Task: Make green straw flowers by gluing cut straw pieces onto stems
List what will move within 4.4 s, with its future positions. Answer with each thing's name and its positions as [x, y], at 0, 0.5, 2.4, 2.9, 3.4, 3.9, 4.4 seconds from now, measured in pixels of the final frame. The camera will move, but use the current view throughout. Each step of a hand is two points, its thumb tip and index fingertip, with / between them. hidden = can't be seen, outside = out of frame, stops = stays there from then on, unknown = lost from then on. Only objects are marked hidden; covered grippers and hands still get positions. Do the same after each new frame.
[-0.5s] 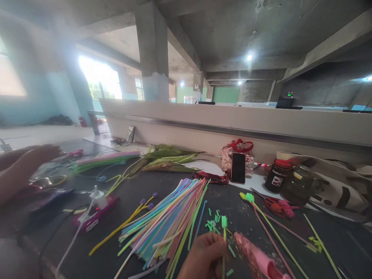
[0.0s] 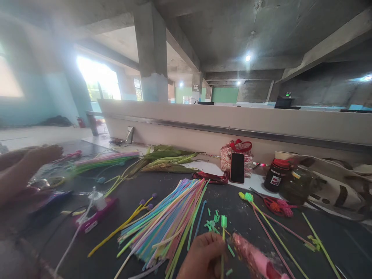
green straw flower with stem: [224, 234] [224, 234] [218, 238] [220, 241] [218, 235] [216, 232] [217, 231]
pink hot glue gun: hidden [263, 257] hidden outside stops
short green straw piece: [231, 250] [231, 250] [231, 250] [231, 250] [231, 250] [229, 245] [227, 238]
left hand: [224, 239]/[222, 252] [227, 241]/[223, 253] [219, 233]/[219, 247] [221, 240]/[221, 251] [218, 240]/[216, 250] [217, 238]/[216, 247] [217, 231]/[216, 240]

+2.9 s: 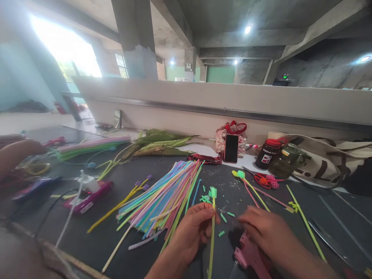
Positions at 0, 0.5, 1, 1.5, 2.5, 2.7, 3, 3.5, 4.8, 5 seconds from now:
green straw flower with stem: [213, 211] [211, 206] [209, 203] [210, 203] [212, 205] stops
short green straw piece: [223, 218] [223, 218] [222, 213] [220, 207] [214, 205] [214, 205] [213, 204] [213, 205] hidden hidden
left hand: [214, 210]/[214, 218] [211, 210]/[210, 218] [210, 208]/[209, 216] [210, 203]/[210, 210] [213, 208]/[215, 214] [213, 207]/[216, 212] [213, 206]/[214, 215] stops
right hand: [249, 224]/[242, 227] [231, 213]/[230, 216] [225, 207]/[222, 211] [219, 202]/[221, 202] [217, 202]/[218, 205] [216, 203]/[217, 206] [215, 203]/[217, 207] [217, 204]/[218, 206] [217, 201]/[218, 204] [217, 201]/[217, 201]

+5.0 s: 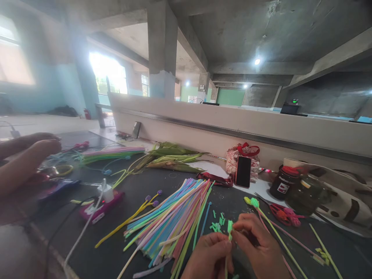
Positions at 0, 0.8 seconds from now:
right hand: [234, 232]/[234, 233] [230, 241]/[227, 242]

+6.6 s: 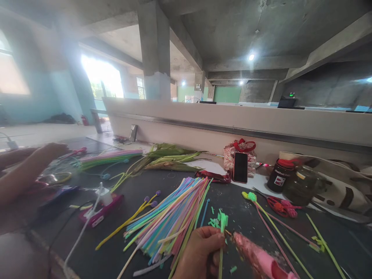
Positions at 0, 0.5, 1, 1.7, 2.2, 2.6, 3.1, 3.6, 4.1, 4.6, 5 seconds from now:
short green straw piece: hidden [244, 242] [244, 242] [244, 228] [226, 230] [223, 232] hidden hidden hidden hidden hidden

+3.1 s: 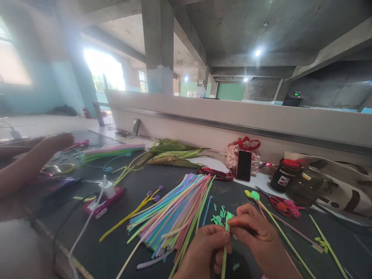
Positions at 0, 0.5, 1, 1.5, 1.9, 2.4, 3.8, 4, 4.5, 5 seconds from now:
left hand: [229, 234]/[226, 247] [229, 232]/[225, 244] [225, 230]/[222, 240] [230, 235]/[225, 242] [232, 235]/[225, 243] [233, 236]/[226, 242] [231, 242]/[228, 248] [232, 242]/[228, 249] [232, 234]/[226, 244] [234, 239]/[229, 247]
right hand: [233, 228]/[230, 229] [231, 226]/[228, 228] [245, 224]/[242, 216] [231, 233]/[232, 236] [240, 233]/[240, 230] [238, 235]/[234, 233] [239, 233]/[239, 240] [237, 233]/[237, 239] [249, 229]/[243, 222] [233, 235]/[232, 240]

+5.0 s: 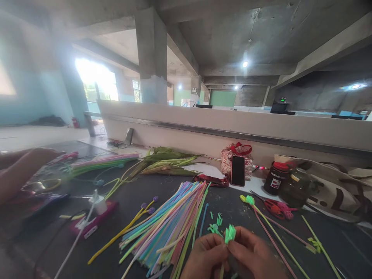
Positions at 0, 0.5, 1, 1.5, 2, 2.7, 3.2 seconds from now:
left hand: [230, 246]/[225, 256] [229, 244]/[224, 255] [232, 248]/[225, 255] [231, 244]/[226, 255] [233, 248]/[230, 254] [233, 244]/[233, 263] [230, 245]/[228, 260]
right hand: [229, 243]/[228, 249] [231, 245]/[227, 242] [229, 249]/[227, 248] [241, 239]/[241, 230] [237, 245]/[234, 251] [238, 251]/[238, 261] [247, 245]/[239, 235]

